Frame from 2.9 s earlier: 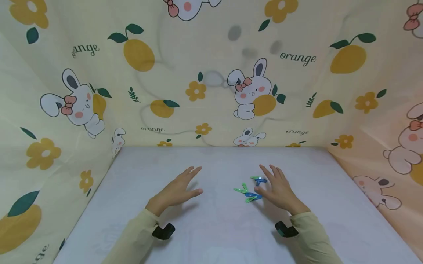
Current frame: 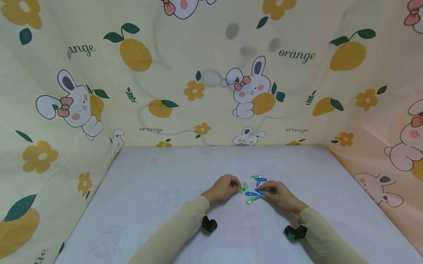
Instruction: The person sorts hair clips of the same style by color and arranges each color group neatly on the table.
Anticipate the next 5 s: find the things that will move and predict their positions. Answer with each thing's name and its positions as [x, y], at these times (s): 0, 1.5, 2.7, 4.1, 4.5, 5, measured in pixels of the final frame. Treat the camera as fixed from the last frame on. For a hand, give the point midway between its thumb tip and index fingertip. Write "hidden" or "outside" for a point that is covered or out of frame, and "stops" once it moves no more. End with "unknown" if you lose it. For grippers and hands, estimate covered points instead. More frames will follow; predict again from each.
green snap hair clip: [241, 190] [217, 175] [199, 166] [197, 169] stops
left hand: [244, 189] [220, 178] [203, 165] [201, 169] stops

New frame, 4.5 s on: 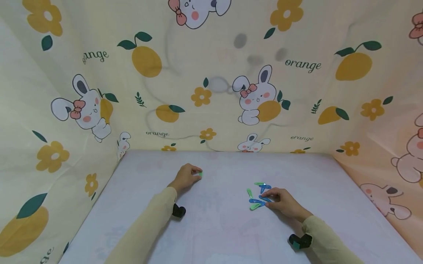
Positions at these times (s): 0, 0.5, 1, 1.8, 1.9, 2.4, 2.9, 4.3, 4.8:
green snap hair clip: [250, 193] [250, 193] [250, 193] [250, 193] [250, 193] [249, 192] [247, 191] [217, 174] [209, 173]
right hand: [266, 201] [266, 201] [267, 196] [255, 191] [255, 193] [250, 193] [249, 191] [221, 173] [213, 171]

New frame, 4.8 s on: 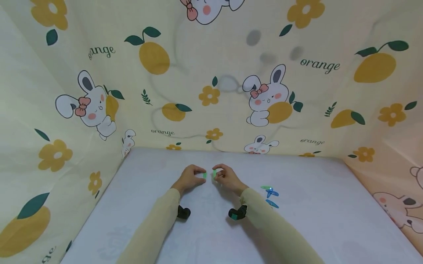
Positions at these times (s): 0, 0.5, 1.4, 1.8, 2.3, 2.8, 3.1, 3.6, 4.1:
right hand: [218, 173] [214, 174] [213, 176] [213, 176] [216, 170] [232, 170] [240, 177] [255, 198] [263, 207]

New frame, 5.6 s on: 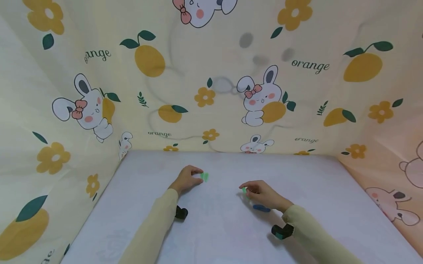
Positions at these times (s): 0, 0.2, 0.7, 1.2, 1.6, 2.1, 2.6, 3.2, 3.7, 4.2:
green snap hair clip: [245, 191] [241, 190] [230, 186] [221, 183] [215, 178] [209, 176] stops
right hand: [246, 191] [243, 188] [233, 183] [225, 180] [220, 176] [214, 174] stops

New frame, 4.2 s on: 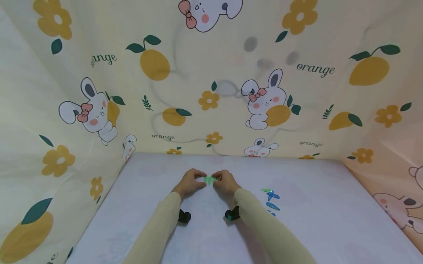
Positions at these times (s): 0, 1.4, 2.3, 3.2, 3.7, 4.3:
green snap hair clip: [267, 191] hidden [267, 189] [265, 186] [264, 187] [258, 181]
right hand: [217, 180] [243, 177] [273, 187] [272, 187] [272, 188] [266, 180]

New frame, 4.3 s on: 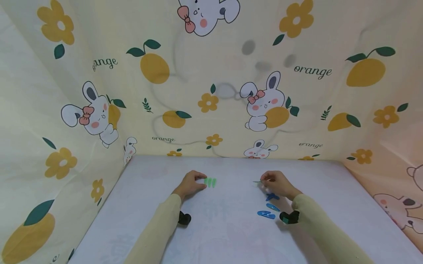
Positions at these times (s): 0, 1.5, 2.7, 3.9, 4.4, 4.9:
green snap hair clip: [258, 182] [229, 183] [218, 182] stops
right hand: [265, 181] [233, 177] [221, 182] [221, 182] [226, 179] [237, 183]

